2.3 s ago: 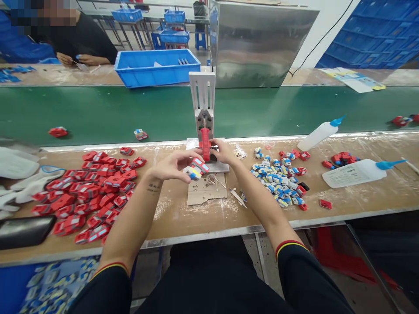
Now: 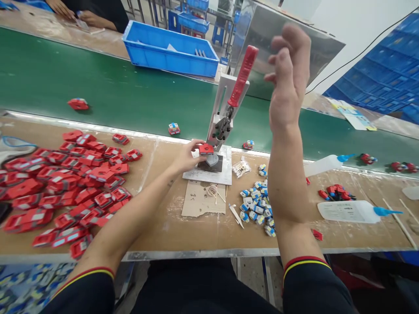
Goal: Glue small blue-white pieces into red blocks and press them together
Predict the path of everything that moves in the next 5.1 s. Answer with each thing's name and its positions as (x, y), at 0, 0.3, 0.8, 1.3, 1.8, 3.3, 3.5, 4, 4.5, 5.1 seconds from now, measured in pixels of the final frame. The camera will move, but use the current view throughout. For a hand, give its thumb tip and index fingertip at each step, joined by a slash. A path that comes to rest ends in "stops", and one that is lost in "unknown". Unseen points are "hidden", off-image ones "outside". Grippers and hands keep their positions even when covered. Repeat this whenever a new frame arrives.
red block: hidden hidden hidden hidden hidden hidden hidden hidden (107, 178) (192, 175)
thin wooden glue stick: (221, 195) (221, 195) (221, 195) (221, 195) (221, 195) (221, 195) (221, 195) (221, 195) (221, 195) (213, 189)
red press lever handle: (243, 76) (245, 93) (229, 152) (222, 157) (223, 158) (217, 154) stops
left hand: (205, 158)/(205, 144) (212, 159)/(212, 146) (212, 160)/(213, 149) (212, 160)/(214, 148) (212, 160)/(214, 147) (211, 160)/(214, 149) (212, 161)/(215, 150) (209, 160)/(210, 144) (110, 181)/(113, 172) (192, 166)/(196, 165)
right hand: (272, 62)/(271, 39) (233, 73)/(243, 45) (214, 163)/(206, 159) (215, 163)/(214, 154) (219, 161)/(212, 158) (206, 162)/(209, 161) (208, 165)/(211, 160) (239, 172)/(239, 169) (228, 188)/(226, 186) (213, 187)/(211, 189)

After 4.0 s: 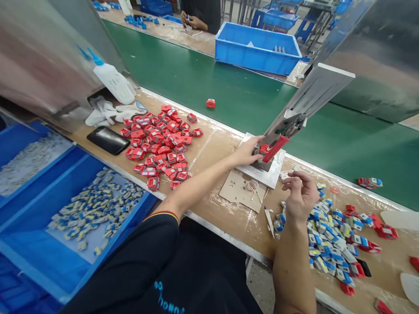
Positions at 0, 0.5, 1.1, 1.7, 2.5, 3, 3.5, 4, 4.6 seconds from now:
red block: hidden (178, 143) (242, 162) (239, 165) (249, 184) (247, 185) (246, 185) (244, 183) (243, 176)
thin wooden glue stick: (258, 194) (258, 194) (253, 186) (258, 186) (269, 185) (258, 185) (258, 185) (261, 184) (254, 187)
left hand: (258, 156)/(265, 141) (179, 146)/(182, 140) (245, 154)/(248, 155) (241, 159)/(240, 159) (253, 195)/(256, 181) (254, 196)/(253, 183) (253, 195)/(251, 182) (252, 191)/(251, 181) (252, 188)/(246, 175)
right hand: (295, 176)/(293, 174) (273, 188)/(271, 186) (254, 183)/(251, 184) (260, 184)/(258, 186) (280, 185)/(283, 190) (268, 184)/(271, 189) (267, 185)/(269, 189) (266, 185)/(270, 189) (256, 187)/(254, 190)

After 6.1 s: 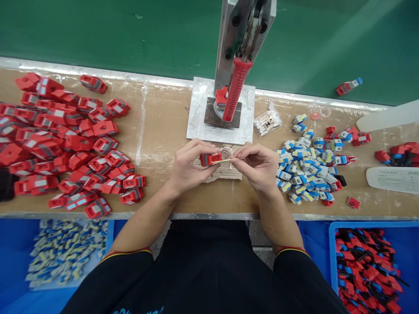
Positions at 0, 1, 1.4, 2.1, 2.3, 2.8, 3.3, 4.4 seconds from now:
red block: (211, 159) (207, 157) (205, 157) (198, 149) (203, 150) (205, 149) (211, 147) (213, 157)
small blue-white piece: hidden hidden hidden hidden hidden (240, 153) (232, 155) (218, 172)
thin wooden glue stick: (223, 161) (226, 158) (234, 156) (236, 160) stops
left hand: (223, 161)/(219, 155) (219, 160)/(216, 153) (218, 160)/(213, 151) (204, 163)/(201, 132) (205, 166)/(209, 140) (203, 160)/(209, 137) (207, 153)/(213, 134) (218, 182)/(212, 151)
right hand: (228, 159)/(235, 161) (232, 157)/(236, 163) (241, 155)/(244, 159) (285, 162)/(276, 157) (288, 148)/(281, 136) (246, 153)/(238, 142) (238, 156)/(232, 141) (217, 183)/(226, 146)

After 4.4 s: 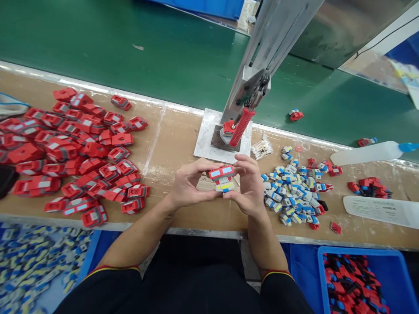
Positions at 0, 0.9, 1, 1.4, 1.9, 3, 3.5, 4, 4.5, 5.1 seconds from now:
red block with blue-white piece attached: (228, 127) (228, 127) (228, 127) (228, 127) (236, 130) (306, 153) (264, 113) (287, 117) stops
red block: (221, 173) (224, 178) (225, 175) (202, 130) (234, 127) hidden (208, 128) (228, 127) (229, 127) (232, 127)
small blue-white piece: (225, 186) (223, 193) (223, 190) (197, 144) (213, 138) hidden hidden hidden hidden hidden
red press lever handle: (241, 127) (241, 127) (241, 127) (241, 127) (241, 127) (241, 127) (241, 127) outside (247, 134) (264, 118)
left hand: (223, 195)/(222, 168) (223, 208)/(226, 172) (224, 209)/(225, 170) (189, 148)/(201, 127) (201, 124)/(234, 108) unknown
right hand: (224, 196)/(233, 165) (219, 201)/(225, 170) (216, 194)/(227, 169) (239, 153)/(247, 137) (226, 133)/(227, 121) (308, 152)/(298, 134) (264, 113)/(264, 103) unknown

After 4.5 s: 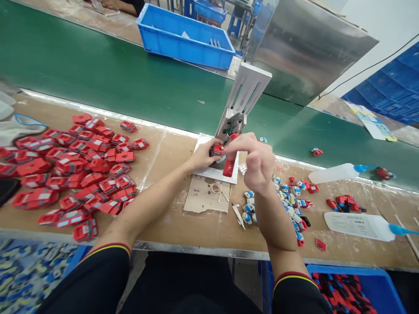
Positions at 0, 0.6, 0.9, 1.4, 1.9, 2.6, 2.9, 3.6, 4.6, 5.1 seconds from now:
red press lever handle: (231, 155) (242, 143) (241, 141) (240, 140) (236, 145) (227, 150) stops
right hand: (249, 157)/(218, 158) (202, 185)/(216, 184) (203, 185)/(215, 186) (202, 182)/(217, 178) (200, 176)/(212, 171) (266, 183)/(254, 176) (278, 178)/(262, 178) (260, 178)/(248, 181) (245, 177)/(239, 183) (234, 179)/(235, 167)

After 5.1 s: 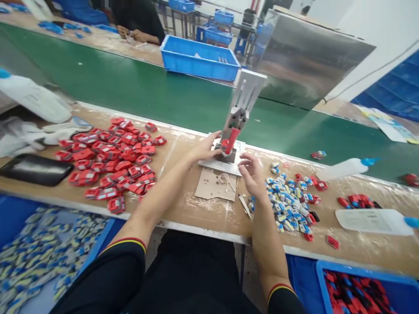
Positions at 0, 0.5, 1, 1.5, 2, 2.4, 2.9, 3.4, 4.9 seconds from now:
red block: (159, 140) (165, 134) (209, 163) (209, 168) (214, 176) stops
thin wooden glue stick: (231, 186) (231, 186) (227, 179) (223, 180) (224, 178) (221, 178) (224, 178) (232, 178) (220, 180)
left hand: (217, 149)/(221, 136) (169, 143)/(171, 136) (214, 171)/(213, 160) (215, 176)/(213, 164) (220, 183)/(220, 172) stops
right hand: (238, 165)/(239, 155) (233, 183)/(234, 177) (228, 176)/(226, 179) (223, 177)/(223, 178) (227, 173)/(232, 176) (224, 173)/(229, 176) (227, 173)/(231, 177) (233, 173)/(236, 176) (223, 175)/(227, 178)

